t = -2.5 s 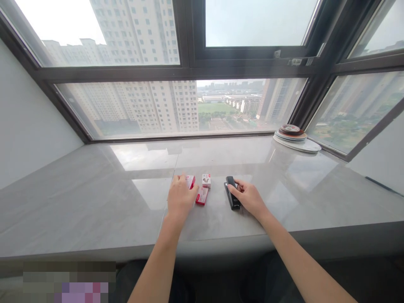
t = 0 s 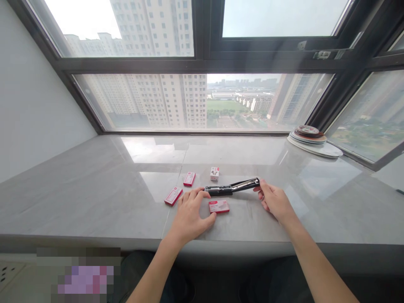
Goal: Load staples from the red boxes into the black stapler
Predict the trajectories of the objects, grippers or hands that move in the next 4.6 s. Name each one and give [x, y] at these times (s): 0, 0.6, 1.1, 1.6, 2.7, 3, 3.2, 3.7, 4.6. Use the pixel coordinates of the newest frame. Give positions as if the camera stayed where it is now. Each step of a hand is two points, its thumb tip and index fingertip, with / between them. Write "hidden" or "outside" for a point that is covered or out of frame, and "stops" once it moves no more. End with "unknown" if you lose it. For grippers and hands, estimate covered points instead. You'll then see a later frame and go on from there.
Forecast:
black stapler: [231, 188] [232, 187] [232, 187] [232, 187] [238, 185] [236, 186] [236, 186] [240, 184] [232, 188]
red staple box: [218, 206] [220, 207] [224, 208] [218, 204] [218, 204] [218, 204] [218, 204] [207, 202] [216, 206]
right hand: [258, 183]/[254, 195] [229, 202]/[234, 209] [229, 203]/[235, 210] [230, 191]/[229, 192] [212, 187]/[213, 189] [220, 186]/[219, 193] [215, 188]/[216, 189] [212, 197]/[213, 199] [232, 210]/[235, 207]

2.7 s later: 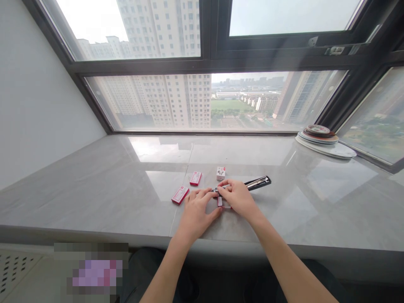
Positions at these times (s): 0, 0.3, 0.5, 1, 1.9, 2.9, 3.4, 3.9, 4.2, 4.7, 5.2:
black stapler: [246, 186] [244, 187] [245, 186] [248, 185] [240, 188] [234, 186] [227, 188] [240, 193] [240, 192] [240, 192] [244, 187]
red staple box: [223, 202] [223, 202] [223, 202] [218, 202] [226, 206] [224, 206] [224, 206] [187, 197] [192, 198] hidden hidden
red staple box: [196, 178] [196, 178] [196, 178] [196, 178] [196, 178] [196, 178] [196, 178] [196, 178] [196, 178] [198, 176] [212, 173]
left hand: [220, 209]/[222, 196] [220, 208]/[222, 196] [220, 208]/[222, 195] [220, 209]/[219, 202] [226, 208]/[225, 194] [231, 212]/[225, 192] [230, 213]/[227, 198] [193, 199]/[189, 182] [198, 198]/[195, 178] [208, 194]/[205, 175] [227, 183]/[224, 172]
right hand: [220, 187]/[221, 189] [227, 187]/[226, 193] [222, 188]/[224, 190] [219, 197]/[221, 199] [240, 211]/[243, 208] [247, 180]/[244, 180] [229, 191]/[231, 186] [242, 195]/[245, 191] [243, 194]/[244, 190] [244, 194]/[244, 190] [243, 187]/[244, 191]

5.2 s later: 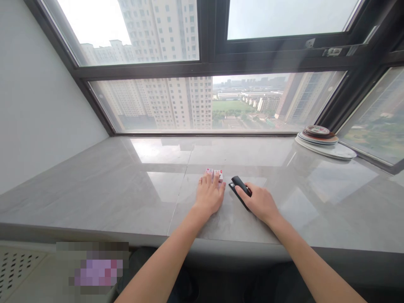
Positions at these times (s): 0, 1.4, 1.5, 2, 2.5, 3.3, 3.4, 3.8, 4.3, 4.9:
black stapler: [240, 188] [172, 181] stops
red staple box: [209, 173] hidden hidden [149, 173] [160, 176] stops
small white patterned box: [218, 175] [165, 177] stops
left hand: [224, 184]/[221, 173] [166, 179]/[170, 174] [166, 179]/[170, 174] [160, 176]/[165, 171] [221, 204]/[219, 188] [219, 202]/[215, 186] stops
right hand: [239, 188]/[241, 192] [169, 186]/[171, 188] [169, 186]/[171, 188] [188, 181]/[190, 174] [230, 202]/[230, 187] [226, 203]/[229, 187] stops

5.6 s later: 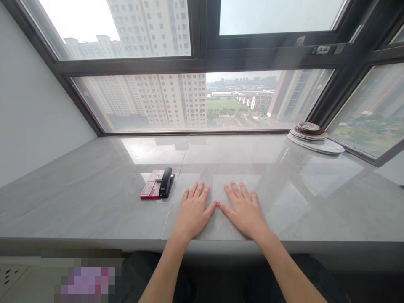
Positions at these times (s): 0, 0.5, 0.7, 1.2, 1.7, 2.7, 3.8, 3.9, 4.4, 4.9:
black stapler: [166, 183] [166, 183] [166, 183] [166, 183] [166, 183] [166, 183] [206, 182] [205, 182] [225, 180] [225, 179]

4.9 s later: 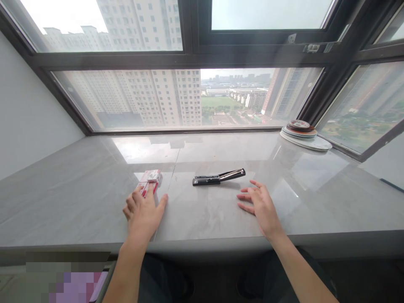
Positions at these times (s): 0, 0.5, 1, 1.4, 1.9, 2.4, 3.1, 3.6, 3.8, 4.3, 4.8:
black stapler: [218, 178] [218, 178] [218, 178] [218, 178] [218, 178] [218, 178] [216, 190] [214, 190] [219, 187] stops
red staple box: [152, 189] [209, 201] [218, 202] [211, 202] [218, 202] [218, 206] stops
left hand: [164, 195]/[153, 185] [207, 208]/[211, 191] [209, 208]/[212, 195] [210, 208]/[213, 191] [209, 209]/[211, 191] [207, 200]/[211, 197] [204, 198]/[201, 193] stops
right hand: [252, 188]/[251, 182] [216, 196]/[215, 201] [227, 196]/[234, 205] [216, 200]/[217, 203] [231, 198]/[229, 194] [220, 211]/[218, 200] [210, 188]/[209, 188] [213, 189]/[215, 190] [211, 193]/[210, 193] [226, 191]/[221, 187] [211, 191]/[208, 192]

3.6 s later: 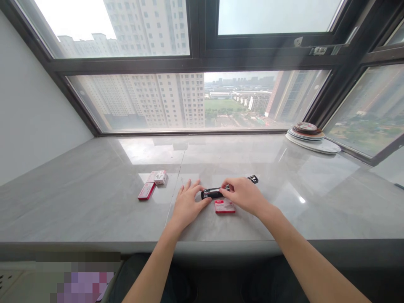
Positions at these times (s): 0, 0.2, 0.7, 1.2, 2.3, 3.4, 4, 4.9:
red staple box: [225, 206] [225, 206] [225, 206] [225, 206] [225, 206] [209, 203] [219, 219] [219, 219]
red staple box: [146, 191] [146, 191] [146, 191] [146, 191] [146, 191] [146, 191] [146, 191] [213, 204]
left hand: [210, 199]/[208, 194] [210, 199]/[207, 195] [210, 198]/[207, 195] [210, 199]/[207, 194] [209, 199]/[208, 193] [210, 213]/[211, 203] [211, 204]/[208, 194] [219, 214]/[216, 197]
right hand: [220, 190]/[222, 191] [218, 194]/[217, 195] [233, 192]/[228, 189] [218, 192]/[214, 193] [216, 193]/[217, 189] [226, 191]/[224, 190] [235, 187]/[229, 186] [228, 195]/[226, 190]

